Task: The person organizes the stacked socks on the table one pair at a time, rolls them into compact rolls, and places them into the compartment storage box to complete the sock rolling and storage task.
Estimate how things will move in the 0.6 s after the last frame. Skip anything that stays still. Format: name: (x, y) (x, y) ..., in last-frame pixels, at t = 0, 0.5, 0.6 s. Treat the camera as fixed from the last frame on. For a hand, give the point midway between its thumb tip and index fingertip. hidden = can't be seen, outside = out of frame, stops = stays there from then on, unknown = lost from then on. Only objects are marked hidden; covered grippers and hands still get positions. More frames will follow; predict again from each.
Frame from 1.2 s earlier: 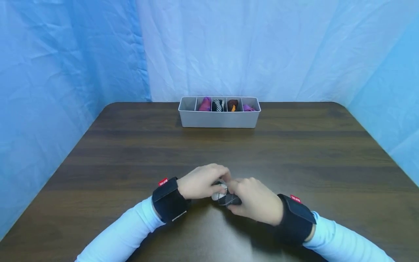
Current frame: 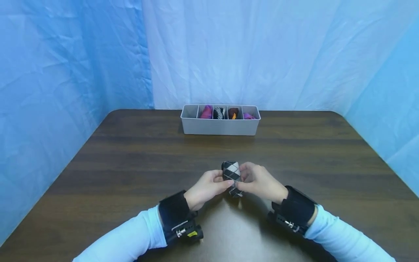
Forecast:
black and white argyle socks: (232, 177) (226, 171) (222, 167)
left hand: (229, 178) (226, 168) (222, 165)
right hand: (235, 178) (227, 172) (225, 167)

